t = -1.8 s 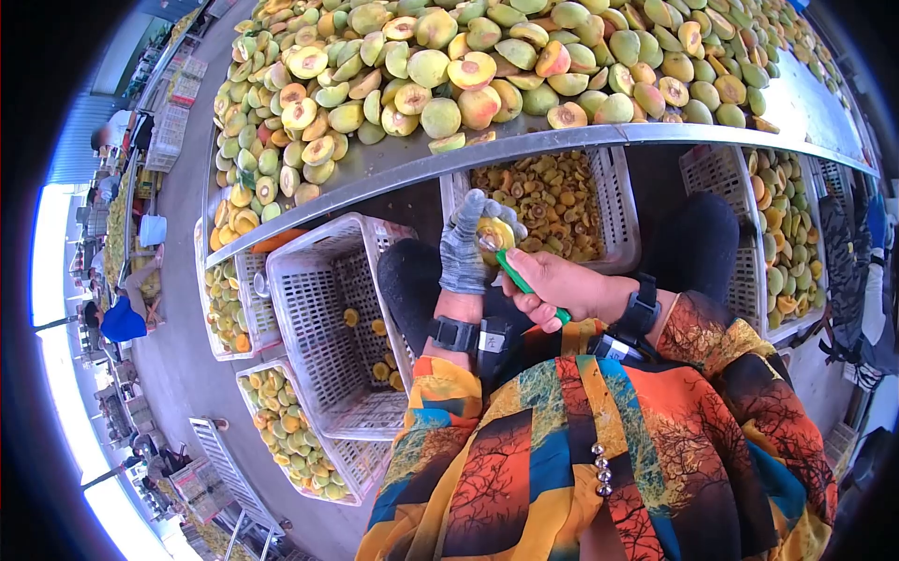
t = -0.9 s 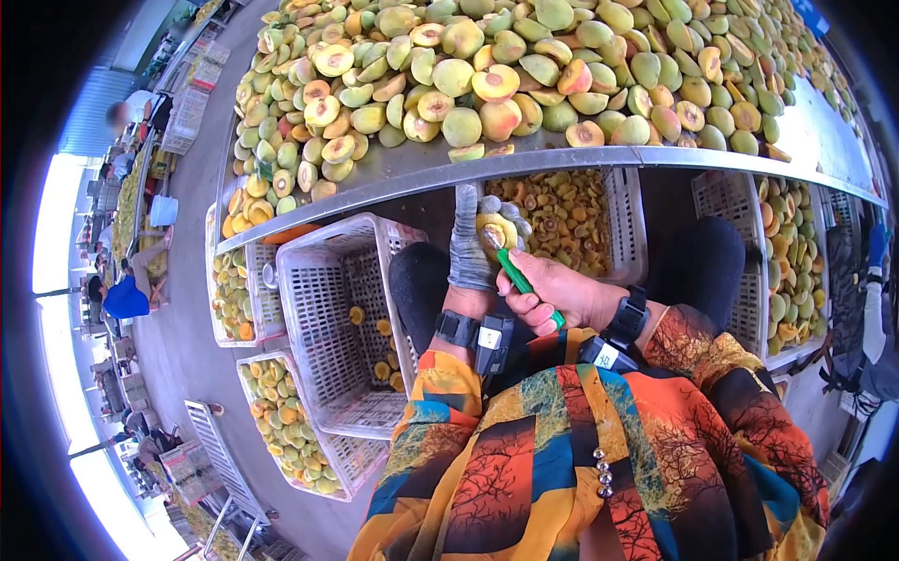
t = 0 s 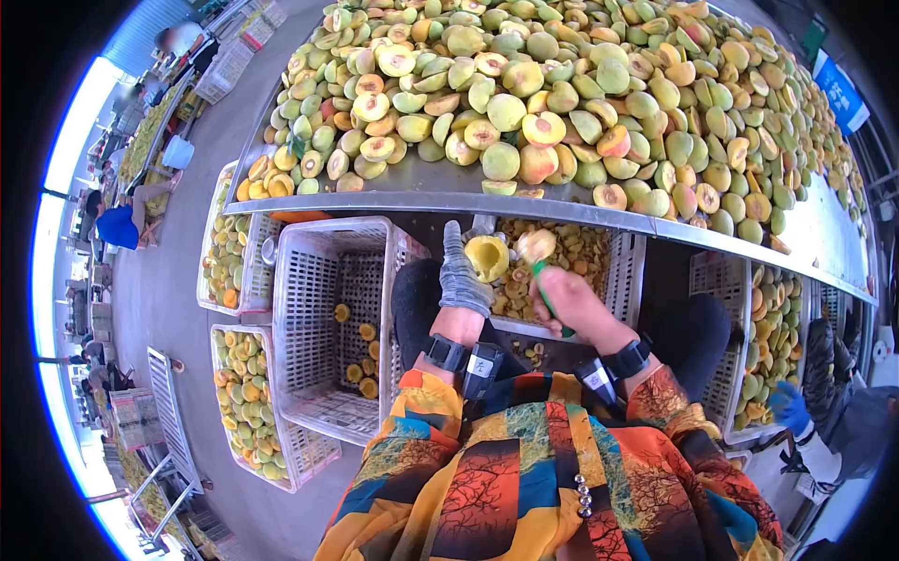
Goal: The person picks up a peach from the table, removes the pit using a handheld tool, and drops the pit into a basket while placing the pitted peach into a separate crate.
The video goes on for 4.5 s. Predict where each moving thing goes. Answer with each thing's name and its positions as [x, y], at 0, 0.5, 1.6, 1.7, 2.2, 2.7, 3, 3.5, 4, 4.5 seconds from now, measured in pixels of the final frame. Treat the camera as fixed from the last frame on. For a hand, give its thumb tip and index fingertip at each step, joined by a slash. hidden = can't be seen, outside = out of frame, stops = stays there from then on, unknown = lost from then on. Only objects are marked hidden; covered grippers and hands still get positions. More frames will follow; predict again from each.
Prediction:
green-handled pitting tool: [539, 271] [552, 266] [569, 278] [585, 280] [536, 267] [587, 249] [539, 267] [541, 273] [525, 290] [525, 302]
green-skinned peach half: [500, 161] [500, 161] [500, 161] [509, 160] [488, 237] [545, 250] [505, 245] [525, 250] [519, 268] [521, 269]
left hand: [450, 223]/[487, 227] [472, 232]/[491, 242] [487, 194]/[462, 156] [526, 179]/[509, 139] [455, 199]/[490, 200] [493, 224]/[535, 209] [473, 215]/[501, 214] [500, 224]/[524, 214] [519, 216]/[536, 240] [523, 226]/[537, 248]
right hand: [540, 274]/[535, 296] [556, 268]/[544, 290] [566, 294]/[578, 289] [580, 295]/[590, 287] [537, 279]/[540, 286] [563, 248]/[557, 251] [543, 272]/[542, 280] [540, 282]/[545, 289] [524, 297]/[524, 301] [526, 295]/[520, 331]

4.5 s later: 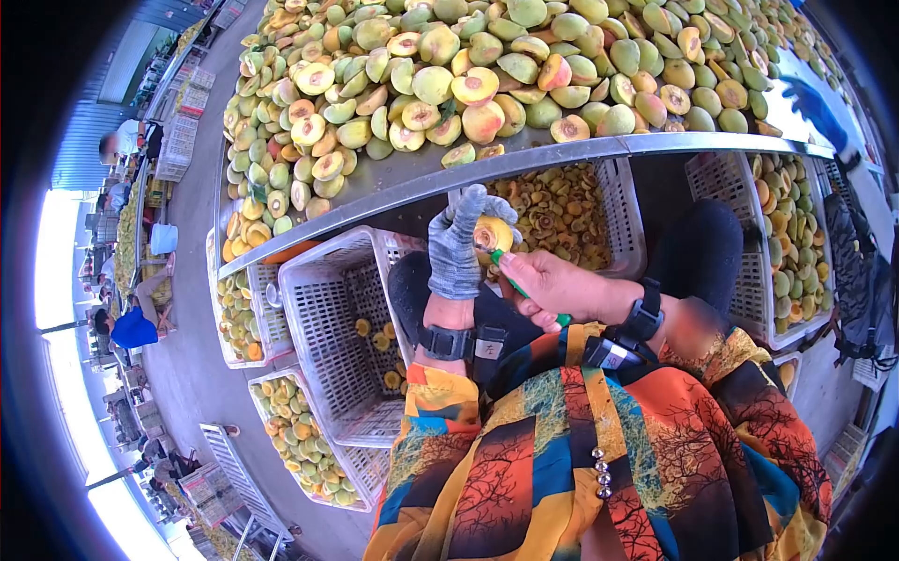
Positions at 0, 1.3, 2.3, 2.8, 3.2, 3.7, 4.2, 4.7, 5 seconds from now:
green-handled pitting tool: [506, 268] [548, 206] [506, 194] [511, 231] [513, 247] [501, 266] [508, 284] [504, 289] [513, 248]
green-skinned peach half: [490, 236] [436, 303] hidden hidden hidden hidden hidden hidden hidden
yellow peach half: [420, 115] [420, 115] [448, 180] [483, 232] [494, 233] [485, 255] [487, 254] [483, 260] [477, 235]
peach pit with flesh: hidden hidden [447, 183] [480, 234] [493, 233] [484, 255] [482, 254] [480, 262] [489, 204]
left hand: [473, 192]/[499, 209] [432, 277]/[426, 257] [451, 189]/[431, 165] [449, 216]/[472, 209] [459, 211]/[482, 200] [483, 210]/[502, 227] [467, 216]/[496, 226] [458, 223]/[494, 237] [436, 209]/[465, 199]
right hand: [502, 261]/[511, 299] [550, 218]/[568, 220] [497, 207]/[497, 179] [513, 243]/[530, 242] [514, 250]/[525, 258] [502, 270]/[507, 275] [501, 264]/[505, 302] [499, 270]/[499, 312] [510, 222]/[502, 263]

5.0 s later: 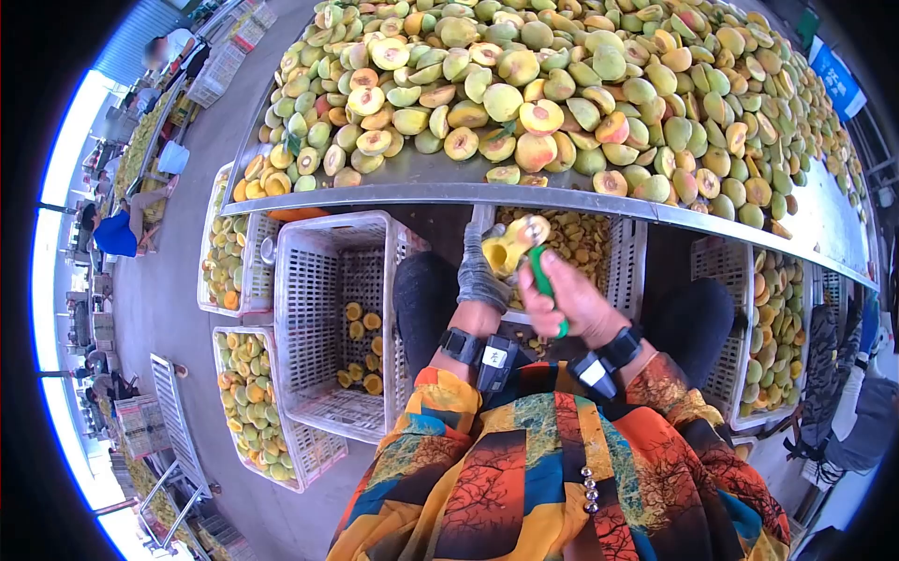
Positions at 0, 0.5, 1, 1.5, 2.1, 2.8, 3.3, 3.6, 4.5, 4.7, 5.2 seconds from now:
green-handled pitting tool: [541, 275] [527, 265] [578, 252] [599, 271] [532, 247] [536, 276] [522, 290] [525, 310] [578, 246] [557, 252] [533, 268]
yellow-green peach half: [461, 143] [461, 143] [461, 143] [470, 135] [516, 236] [521, 257] [517, 276] [510, 276] [495, 253] [506, 258] [506, 266]
left hand: [469, 217]/[498, 217] [480, 229]/[504, 239] [374, 292]/[359, 274] [476, 152]/[466, 130] [485, 205]/[515, 206] [498, 215]/[527, 221] [532, 235]/[534, 256] [495, 230]/[517, 257] [464, 229]/[502, 231] [486, 228]/[510, 235] [489, 229]/[504, 237]
right hand: [545, 251]/[527, 285] [526, 272]/[535, 278] [574, 261]/[589, 264] [587, 284]/[604, 278] [523, 250]/[521, 246] [533, 283]/[541, 290] [520, 296]/[519, 322] [520, 291]/[516, 328] [575, 243]/[568, 266] [552, 259]/[558, 269] [537, 268]/[541, 286]

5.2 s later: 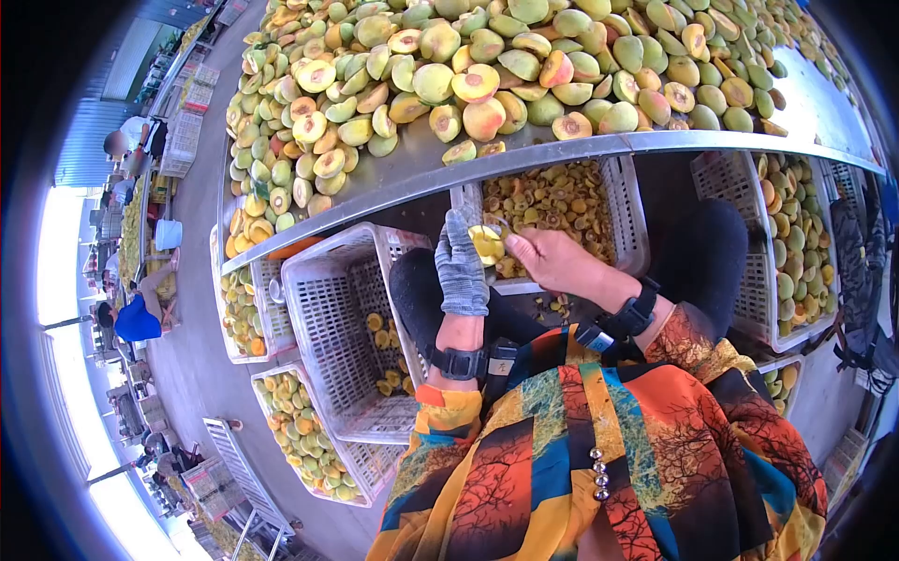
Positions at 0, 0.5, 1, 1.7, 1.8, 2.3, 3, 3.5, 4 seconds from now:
green-handled pitting tool: [508, 240] [560, 206] [570, 220] [505, 225] [508, 232] [511, 242] [502, 261] [502, 284] [535, 225]
yellow-green peach half: [485, 244] [394, 295] hidden hidden hidden hidden hidden hidden hidden
pale green peach half: hidden hidden hidden [478, 220] [470, 221] [485, 231] [485, 248] [485, 273] [478, 245]
left hand: [453, 214]/[474, 216] [383, 275]/[373, 269] [389, 116]/[370, 105] [440, 203]/[473, 185] [427, 203]/[468, 190] [429, 202]/[482, 192] [446, 202]/[486, 214] [510, 236]/[512, 262] [431, 213]/[481, 215]
right hand: [510, 239]/[524, 255] [560, 220]/[578, 222] [562, 235]/[582, 226] [494, 233]/[497, 234] [499, 241]/[499, 241] [509, 252]/[524, 252] [503, 266]/[515, 277] [501, 285]/[518, 316] [529, 231]/[544, 231]

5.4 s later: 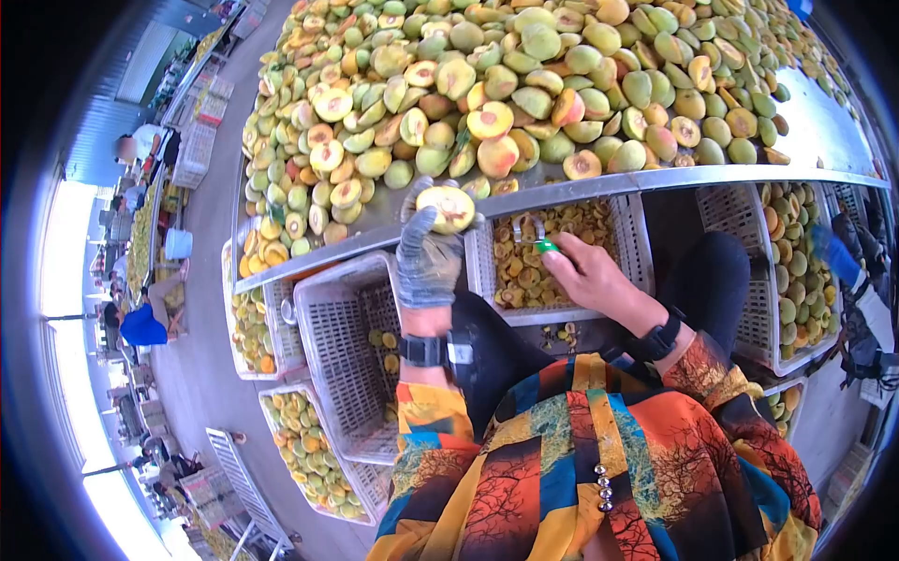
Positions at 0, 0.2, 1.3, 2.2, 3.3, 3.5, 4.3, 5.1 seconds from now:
green-handled pitting tool: [545, 247] [507, 260] [520, 313] [548, 261] [565, 258] [589, 260] [516, 278] [513, 320]
yellow peach half: [445, 209] [466, 252] [504, 282] [477, 270] hidden hidden hidden hidden
red-centered peach half: [346, 192] [346, 192] [346, 192] [346, 192] [346, 192] [340, 180] [488, 265] [502, 299]
left hand: [425, 210]/[431, 183] [428, 234]/[452, 221] [494, 254]/[512, 255] [441, 239]/[464, 238] [360, 212]/[329, 191] [366, 185]/[340, 165] [440, 242]/[474, 230] [498, 268]/[520, 263]
right hand: [550, 256]/[551, 251] [514, 269]/[525, 271] [516, 301]/[530, 337] [540, 269]/[551, 278] [563, 273]/[579, 260] [582, 275]/[599, 262] [517, 283]/[516, 280] [514, 324]/[526, 331]

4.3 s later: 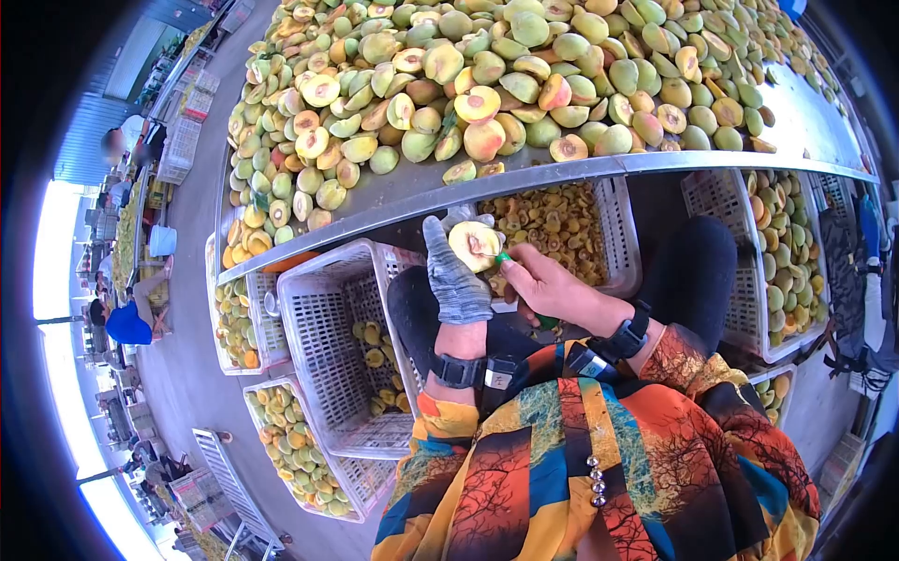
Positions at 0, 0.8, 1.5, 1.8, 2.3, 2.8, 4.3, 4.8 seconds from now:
green-handled pitting tool: [503, 258] [501, 300] [510, 257] [510, 270] [510, 254] [505, 279] [540, 226] [500, 244]
red-centered peach half: [475, 245] [490, 278] [500, 239] [490, 255] [497, 238] [496, 270] [492, 274] [451, 278]
left hand: [426, 221]/[460, 211] [486, 246]/[507, 241] [473, 210]/[492, 205] [471, 207]/[489, 211] [462, 207]/[488, 207] [511, 245]/[519, 244] [474, 241]/[481, 238] [416, 253]/[443, 249]
right hand: [504, 262]/[503, 261] [502, 304]/[514, 312] [513, 260]/[518, 273] [510, 275]/[517, 283] [510, 261]/[519, 270] [507, 283]/[519, 307] [536, 236]/[553, 232] [514, 256]/[517, 249]

